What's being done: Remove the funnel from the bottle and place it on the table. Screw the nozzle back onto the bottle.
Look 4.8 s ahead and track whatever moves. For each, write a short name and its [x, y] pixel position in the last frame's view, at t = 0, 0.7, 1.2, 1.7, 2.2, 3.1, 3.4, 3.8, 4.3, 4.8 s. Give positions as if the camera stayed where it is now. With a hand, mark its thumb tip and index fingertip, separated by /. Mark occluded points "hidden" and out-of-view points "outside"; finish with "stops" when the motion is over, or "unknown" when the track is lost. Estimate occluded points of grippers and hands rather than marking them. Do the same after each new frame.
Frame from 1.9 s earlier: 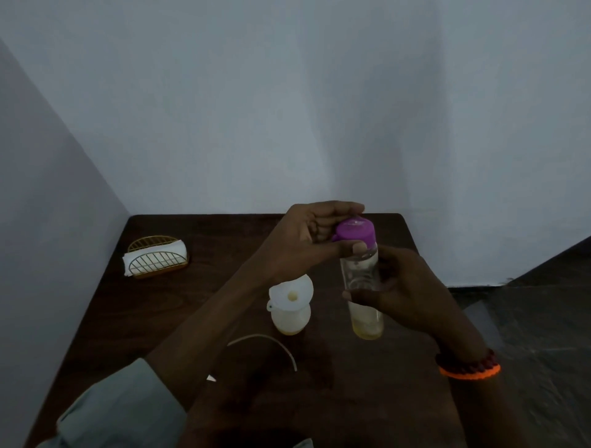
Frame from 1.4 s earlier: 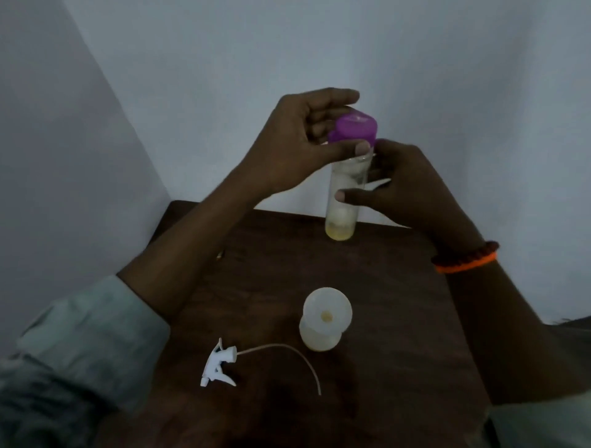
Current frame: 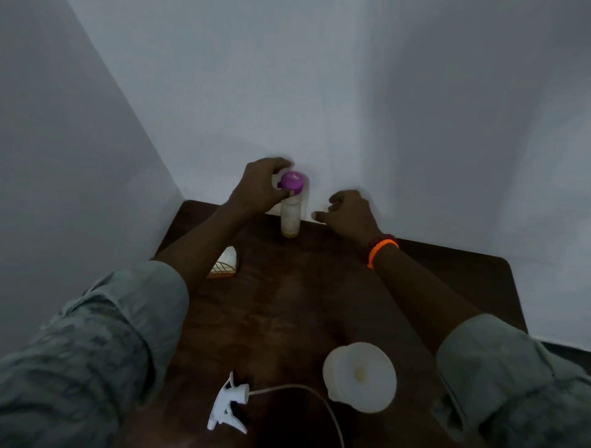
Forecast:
white plastic funnel: [363, 377] [365, 374] [366, 370] [371, 371] [367, 311] [327, 245] stops
left hand: [288, 195]/[284, 166] [343, 373]/[343, 380] [339, 363]/[346, 360] [344, 364]/[352, 364] [339, 303]/[345, 293] [309, 244]/[311, 240] [309, 246]/[309, 241] [297, 264]/[295, 258] [237, 406]/[227, 388] [236, 409]/[228, 389]
right hand: [312, 216]/[332, 202] [410, 372]/[396, 368] [408, 380]/[393, 377] [411, 376]/[399, 372] [402, 312]/[392, 301] [344, 242]/[340, 236] [344, 244]/[342, 239] [358, 255]/[362, 249] [378, 400]/[381, 412] [337, 433]/outside

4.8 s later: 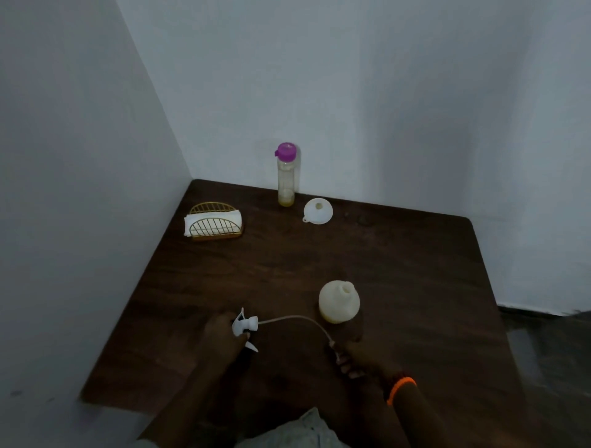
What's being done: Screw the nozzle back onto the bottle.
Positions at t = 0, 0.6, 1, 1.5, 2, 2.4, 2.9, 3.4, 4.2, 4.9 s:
white spray nozzle with tube: [245, 326] [239, 316] [254, 294] [265, 327] [299, 305] [341, 275] [349, 281] stops
left hand: [248, 335]/[240, 322] [241, 325]/[233, 311] [251, 311]/[241, 292] [262, 338]/[267, 325] [307, 317]/[311, 299] [346, 276]/[344, 263] [348, 277]/[347, 270] [356, 293]/[357, 282] [351, 292]/[365, 277] [358, 291]/[369, 255]
right hand: [331, 342]/[336, 357] [336, 337]/[338, 342] [352, 280]/[352, 283] [351, 282]/[350, 279] [339, 302]/[343, 285] [335, 301]/[341, 288] [340, 301]/[351, 288] [339, 302]/[347, 298] stops

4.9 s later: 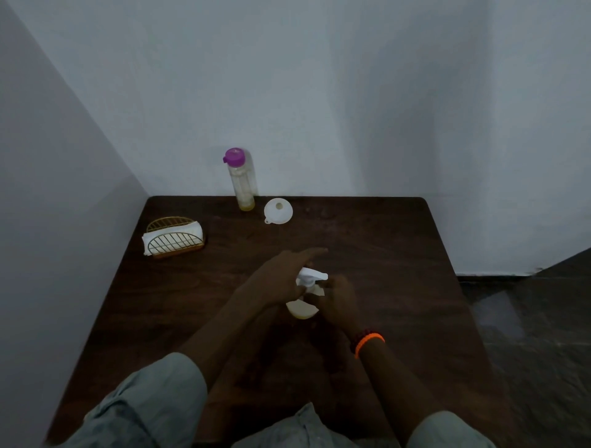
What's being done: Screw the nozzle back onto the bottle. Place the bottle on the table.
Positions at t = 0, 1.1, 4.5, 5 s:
translucent spray bottle body: [304, 303] [303, 303] [373, 414] [372, 435]
white spray nozzle with tube: [311, 276] [310, 277] [331, 344] [324, 365]
left hand: [316, 283]/[323, 246] [311, 283]/[316, 270] unknown
right hand: [302, 297]/[311, 289] [300, 296]/[311, 290] [311, 369]/[321, 344] [303, 393]/[312, 373]

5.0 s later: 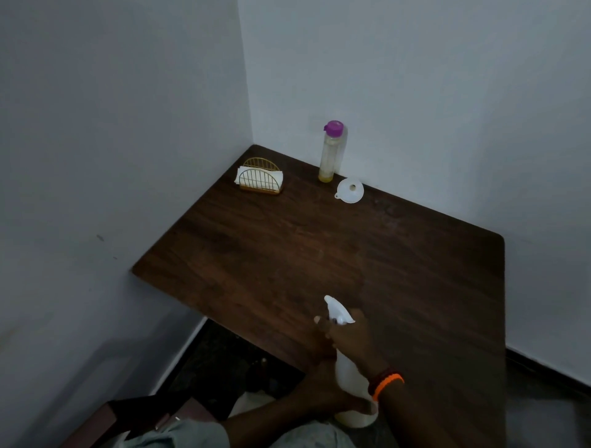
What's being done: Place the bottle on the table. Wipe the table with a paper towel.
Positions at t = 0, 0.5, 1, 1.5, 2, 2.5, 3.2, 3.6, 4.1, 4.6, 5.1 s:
translucent spray bottle body: [354, 390] [371, 310] [375, 223] [393, 199] stops
white spray nozzle with tube: [338, 311] [374, 256] [383, 181] [403, 167] [408, 168] stops
white paper towel: [259, 177] [259, 177] [259, 177] [259, 177] [259, 177] [259, 177] [259, 177] [259, 177] [260, 176] [259, 171] [266, 159]
right hand: [312, 321]/[325, 315] [368, 265]/[370, 265] [384, 187]/[382, 178] [403, 169]/[396, 165] [411, 170]/[402, 166] [413, 190]/[425, 179] [290, 184]/[290, 185] [282, 170]/[281, 170] [278, 170]/[280, 170] [279, 166]/[279, 166] [289, 154]/[286, 155]

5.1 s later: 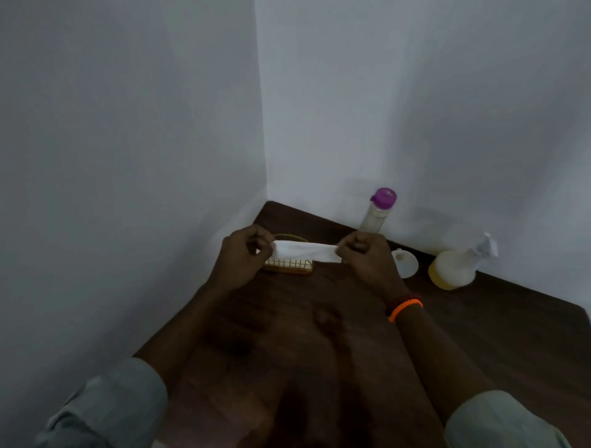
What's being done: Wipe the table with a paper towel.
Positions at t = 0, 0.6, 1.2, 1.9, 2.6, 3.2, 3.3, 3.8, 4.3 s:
white paper towel: [306, 251] [360, 341] [372, 344] [376, 328] [284, 340] [432, 387] [429, 385] [304, 371] [420, 414]
left hand: [268, 245]/[271, 243] [328, 333]/[341, 319] [369, 334]/[367, 330] [334, 328]/[344, 309] [269, 340]/[266, 311] [315, 352]/[320, 323] [308, 355]/[314, 325] [262, 380]/[263, 340] [286, 381]/[292, 353]
right hand: [339, 249]/[337, 250] [391, 358]/[383, 335] [399, 361]/[390, 362] [383, 355]/[386, 328] [248, 377]/[263, 338] [403, 400]/[431, 375] [398, 393]/[427, 371] [258, 414]/[277, 365] [385, 417]/[417, 390]

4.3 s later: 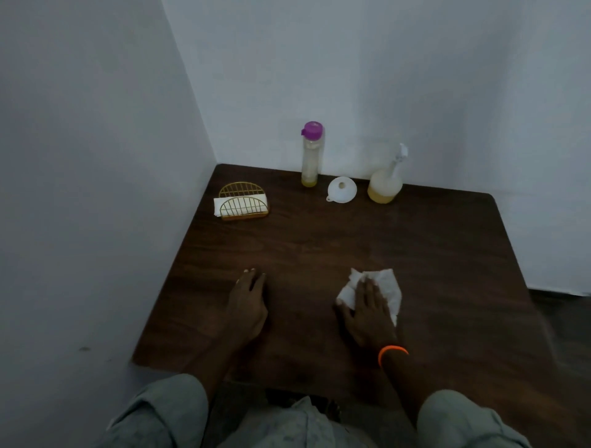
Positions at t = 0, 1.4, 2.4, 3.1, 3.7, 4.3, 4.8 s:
white paper towel: [371, 295] [412, 364] [329, 378] [325, 377] [329, 380] [336, 392] [410, 341]
left hand: [259, 297]/[261, 276] [274, 337]/[276, 307] [284, 367]/[288, 347] [304, 344]/[301, 350] [313, 399]/[312, 396] [318, 384]/[316, 383] [391, 322]/[394, 320]
right hand: [342, 300]/[366, 278] [371, 364]/[405, 339] [293, 412]/[313, 363] [351, 386]/[350, 390] [341, 407]/[344, 407] [355, 400]/[355, 395] [438, 352]/[435, 345]

